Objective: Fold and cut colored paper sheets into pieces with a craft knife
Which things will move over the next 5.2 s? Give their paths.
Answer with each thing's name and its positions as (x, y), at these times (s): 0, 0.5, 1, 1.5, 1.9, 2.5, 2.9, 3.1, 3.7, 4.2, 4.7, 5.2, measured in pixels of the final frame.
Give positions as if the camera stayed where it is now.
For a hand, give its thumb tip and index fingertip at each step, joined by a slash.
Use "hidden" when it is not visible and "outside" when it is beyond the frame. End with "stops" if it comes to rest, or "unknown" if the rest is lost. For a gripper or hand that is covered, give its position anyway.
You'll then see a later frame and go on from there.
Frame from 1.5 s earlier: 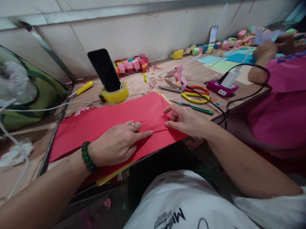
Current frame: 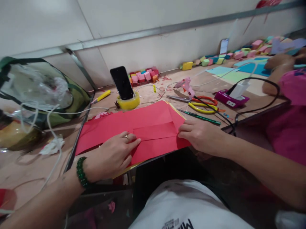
green craft knife: (202, 118) (202, 118) (202, 118) (202, 118) (202, 118) (201, 124) (203, 134) (206, 136) (205, 140) (214, 132) (201, 135) (195, 137)
red paper strip: (154, 132) (149, 132) (150, 131) (152, 132) (157, 131) (161, 134) (162, 135) (164, 136) (166, 136) (165, 134) (164, 137) hidden
left hand: (131, 150)/(142, 142) (132, 153)/(141, 142) (132, 155)/(141, 143) (141, 159)/(138, 144) (151, 142)/(148, 138) (153, 129)/(153, 132) (155, 129)/(153, 133) (163, 134)/(165, 125) (164, 139)/(170, 127) (168, 139)/(160, 135) (164, 132)/(164, 118) unknown
right hand: (183, 135)/(180, 141) (160, 145)/(162, 146) (163, 143)/(155, 141) (195, 133)/(186, 134) (202, 119)/(201, 120) (207, 125)/(203, 126) (202, 135)/(196, 134) (206, 137)/(198, 136) (207, 140)/(200, 140) (220, 134)/(212, 133) (201, 134)/(193, 135) (201, 136)/(192, 136)

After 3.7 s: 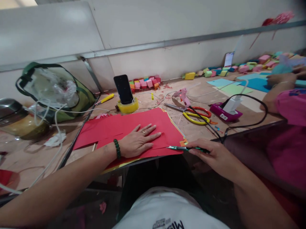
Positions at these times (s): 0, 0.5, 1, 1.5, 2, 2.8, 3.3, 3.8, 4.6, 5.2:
green craft knife: (188, 149) (198, 142) (186, 144) (180, 145) (180, 145) (179, 145) (183, 137) (180, 138) (174, 140) (170, 141)
red paper strip: (157, 141) (156, 139) (155, 142) hidden hidden hidden (164, 135) hidden hidden hidden
left hand: (153, 144)/(161, 133) (156, 144)/(149, 140) (154, 137)/(156, 124) unknown
right hand: (192, 150)/(187, 149) (204, 144)/(199, 144) (187, 143)/(180, 143) (187, 145)/(179, 144) (191, 145)/(184, 145) (188, 146)/(180, 146) (193, 137)/(186, 137) (190, 137)/(184, 137) (186, 140)/(179, 141) (181, 140)/(174, 141)

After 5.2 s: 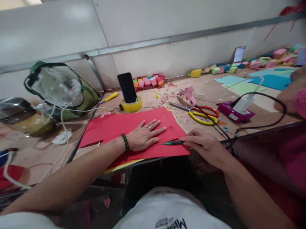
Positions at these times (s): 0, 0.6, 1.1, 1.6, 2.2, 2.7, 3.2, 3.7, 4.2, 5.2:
green craft knife: (176, 142) (175, 144) (170, 145) (168, 145) (167, 145) (165, 148) (159, 149) (191, 126) (185, 119) (197, 122)
red paper strip: hidden hidden hidden (163, 135) (163, 135) (163, 135) (162, 136) (162, 135) (159, 132) (179, 107)
right hand: (187, 142)/(179, 141) (183, 142)/(176, 142) (180, 143)/(173, 144) (177, 142)/(171, 145) (175, 143)/(169, 143) (171, 144)/(166, 147) (167, 146)/(162, 148) (194, 131)/(189, 126) (182, 125)/(180, 115) (192, 108)/(192, 98)

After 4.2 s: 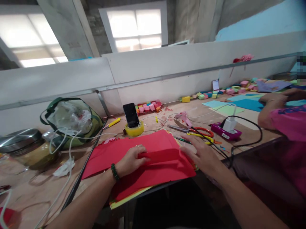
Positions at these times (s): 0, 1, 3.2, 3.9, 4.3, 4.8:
green craft knife: (185, 141) (195, 144) stops
large red paper sheet: (129, 149) (127, 152) (138, 163) (153, 166) (151, 163) (150, 169)
red paper strip: (163, 155) (177, 130) (183, 135) stops
left hand: (151, 158)/(146, 159) (159, 153)/(154, 142) (105, 159)/(113, 157) (147, 164)/(140, 172) (146, 160)/(138, 166) (148, 173)/(140, 179)
right hand: (183, 147)/(179, 137) (188, 130)/(187, 122) (155, 146)/(152, 142) (168, 165)/(168, 162) (155, 158)/(161, 153) (151, 172)/(158, 159)

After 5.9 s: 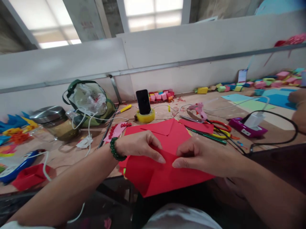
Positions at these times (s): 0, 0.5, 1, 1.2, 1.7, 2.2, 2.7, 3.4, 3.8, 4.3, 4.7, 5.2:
large red paper sheet: (164, 169) (167, 143) (169, 154) (169, 155) (172, 158) (171, 160) (173, 159) (175, 162) (173, 160) (174, 157) (175, 157) (172, 166)
left hand: (165, 163)/(164, 165) (167, 134)/(164, 136) (172, 141)/(166, 143) (172, 144)/(164, 146) (172, 147)/(165, 149) (172, 141)/(167, 149) (175, 152)/(163, 153) (173, 147)/(167, 154) (175, 148)/(164, 154) (174, 150)/(165, 156) (174, 151)/(165, 156) (174, 148)/(166, 154)
right hand: (174, 164)/(191, 169) (205, 128)/(197, 116) (189, 124)/(194, 115) (193, 124)/(199, 115) (195, 130)/(201, 119) (195, 131)/(202, 119) (192, 133)/(198, 121) (198, 133)/(207, 119) (201, 132)/(211, 118) (210, 131)/(219, 117) (210, 131)/(220, 118) (208, 130)/(215, 121)

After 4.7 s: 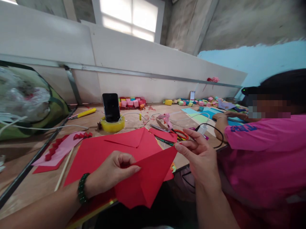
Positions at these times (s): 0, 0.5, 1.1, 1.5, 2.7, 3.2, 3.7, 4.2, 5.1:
large red paper sheet: (142, 177) (138, 190) (137, 191) (125, 184) (118, 167) (121, 171) (140, 167) (129, 165) (121, 168)
left hand: (141, 169)/(131, 177) (141, 166)/(132, 173) (137, 166)/(131, 172) (129, 163)/(123, 165) (113, 154)/(111, 154) (126, 156)/(137, 156) (138, 162)/(140, 159) (111, 195)/(120, 185) (88, 225)/(104, 194)
right hand: (176, 144)/(182, 130) (173, 142)/(179, 132) (172, 144)/(176, 133) (168, 145)/(171, 133) (146, 150)/(145, 141) (145, 150)/(145, 143) (145, 150)/(145, 143) (144, 150)/(146, 142) (137, 160)/(143, 158)

